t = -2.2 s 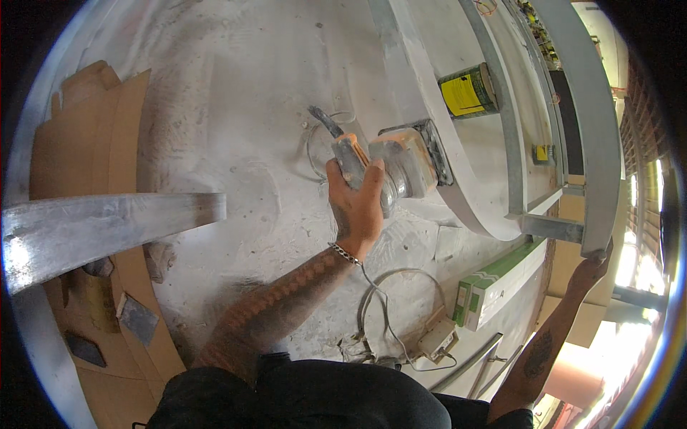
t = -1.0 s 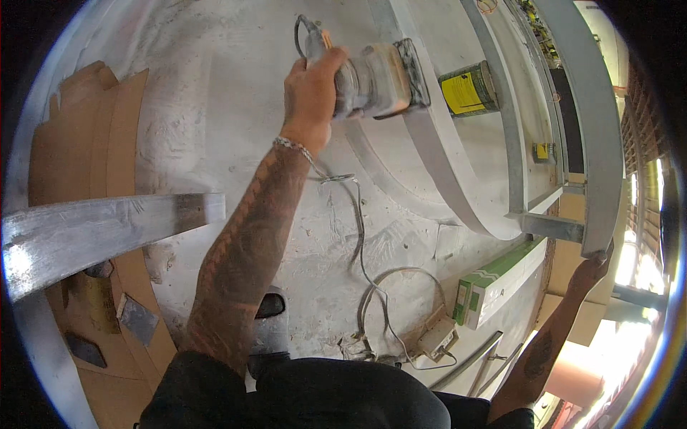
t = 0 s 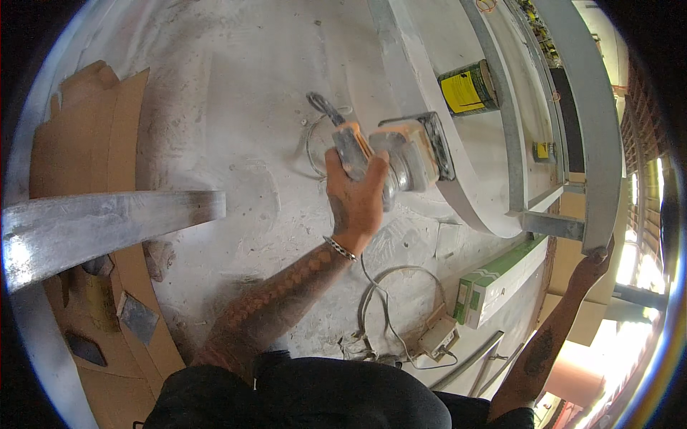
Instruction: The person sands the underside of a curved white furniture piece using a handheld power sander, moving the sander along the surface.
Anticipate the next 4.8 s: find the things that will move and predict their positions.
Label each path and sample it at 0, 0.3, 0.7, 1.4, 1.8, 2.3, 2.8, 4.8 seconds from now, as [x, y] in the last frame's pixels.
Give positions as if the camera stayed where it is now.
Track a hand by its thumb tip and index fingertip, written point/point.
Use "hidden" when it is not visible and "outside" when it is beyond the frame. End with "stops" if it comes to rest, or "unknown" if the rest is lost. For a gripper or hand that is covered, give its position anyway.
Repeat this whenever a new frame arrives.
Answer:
orange and gray corded power sander: [395, 158] [409, 186] [427, 213] [388, 142] [383, 133] [416, 198] [415, 197] [374, 94]
left hand: [380, 151]/[359, 147] [405, 194]/[374, 179] [431, 236]/[403, 210] [372, 134]/[348, 125] [359, 116]/[346, 115] [415, 214]/[380, 191] [412, 211]/[383, 194] [345, 65]/[335, 78]

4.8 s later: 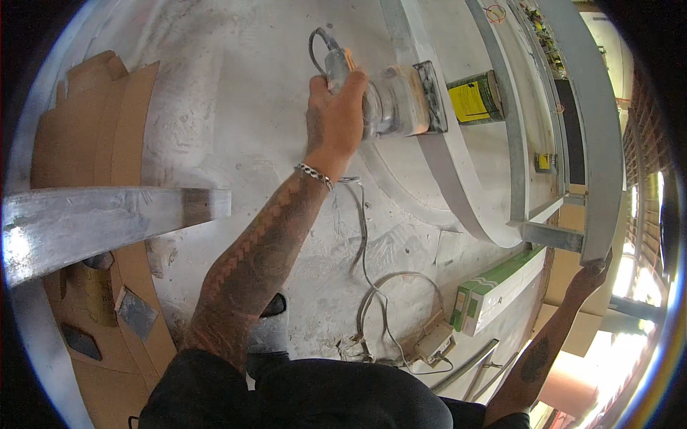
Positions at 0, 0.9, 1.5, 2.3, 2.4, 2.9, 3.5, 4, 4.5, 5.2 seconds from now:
orange and gray corded power sander: [386, 102] [402, 138] [376, 72] [380, 89] [384, 96] [402, 133] [379, 91] [401, 132] [389, 104] [404, 149]
left hand: [360, 72]/[348, 83] [393, 161]/[383, 122] [370, 58]/[353, 41] [372, 79]/[354, 55] [375, 90]/[355, 64] [398, 150]/[380, 115] [370, 81]/[352, 59] [394, 141]/[375, 110] [382, 96]/[362, 76] [398, 165]/[377, 135]

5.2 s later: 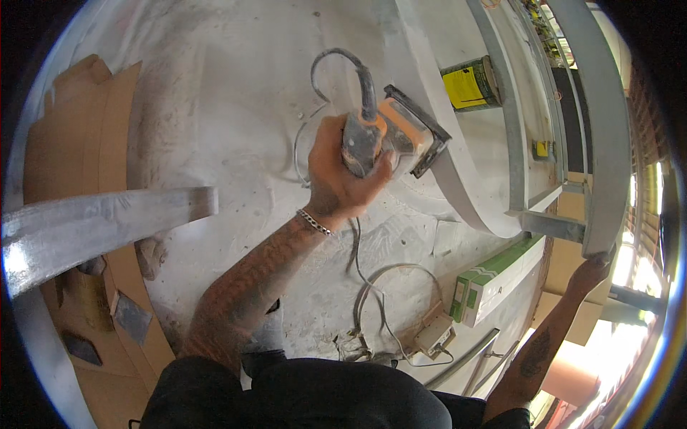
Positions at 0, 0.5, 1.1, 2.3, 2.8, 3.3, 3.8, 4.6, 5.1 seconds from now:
orange and gray corded power sander: [394, 137] [371, 76] [393, 135] [384, 123] [418, 180] [408, 163] [403, 154] [376, 102] [379, 116]
left hand: [389, 154]/[364, 123] [359, 55]/[341, 46] [387, 151]/[363, 119] [372, 130]/[347, 105] [410, 210]/[395, 177] [401, 190]/[386, 156] [397, 180]/[377, 150] [365, 89]/[345, 75] [368, 109]/[342, 94]

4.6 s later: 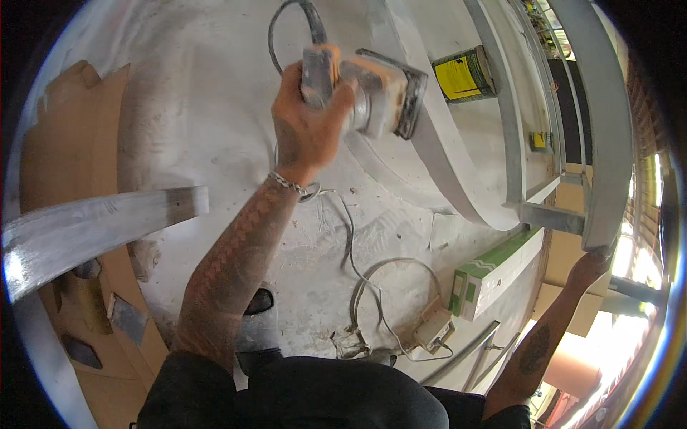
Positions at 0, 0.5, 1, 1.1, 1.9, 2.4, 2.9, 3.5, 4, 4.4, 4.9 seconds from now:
orange and gray corded power sander: [365, 92] [369, 107] [400, 161] [404, 166] [346, 56] [338, 15] [343, 25] [342, 7] [340, 9] [349, 13] [348, 16]
left hand: [352, 79]/[332, 66] [356, 100]/[330, 86] [397, 180]/[369, 155] [398, 186]/[373, 161] [322, 25]/[316, 33] outside outside outside outside outside outside
right hand: [606, 247]/[609, 231] [609, 249]/[612, 230] [609, 241]/[611, 227] [608, 243]/[611, 227] [606, 245]/[611, 232] [606, 251]/[610, 233] [604, 247]/[610, 238] [601, 251]/[611, 243] [603, 250]/[609, 241] [599, 258]/[609, 259] [600, 257]/[614, 259]

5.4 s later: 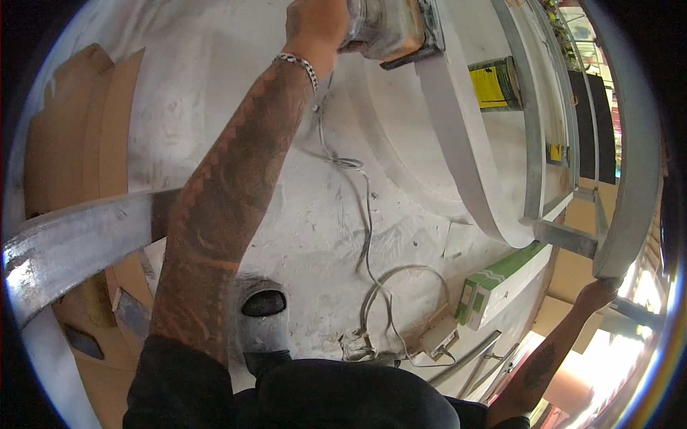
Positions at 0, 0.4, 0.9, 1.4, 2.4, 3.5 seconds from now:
orange and gray corded power sander: [384, 27] [395, 58] [398, 76] [373, 19] [374, 19] [400, 91]
left hand: outside [375, 25]/[357, 29] [383, 53]/[360, 47] outside outside [398, 94]/[364, 46]

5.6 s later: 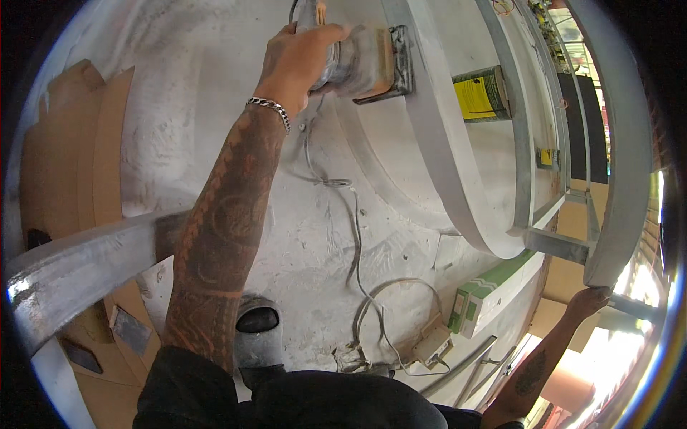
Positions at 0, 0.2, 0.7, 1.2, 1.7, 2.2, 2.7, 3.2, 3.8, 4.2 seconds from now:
orange and gray corded power sander: [356, 60] [355, 55] [356, 54] [357, 55] [358, 59] [361, 53] [361, 48] [356, 31] [361, 32] [356, 28]
left hand: [344, 28]/[330, 28] [346, 23]/[326, 24] [346, 22]/[333, 23] [345, 22]/[332, 28] [347, 24]/[332, 29] [347, 18]/[347, 25] [349, 15]/[353, 26] outside/[342, 7] outside/[344, 4] outside/[342, 1]

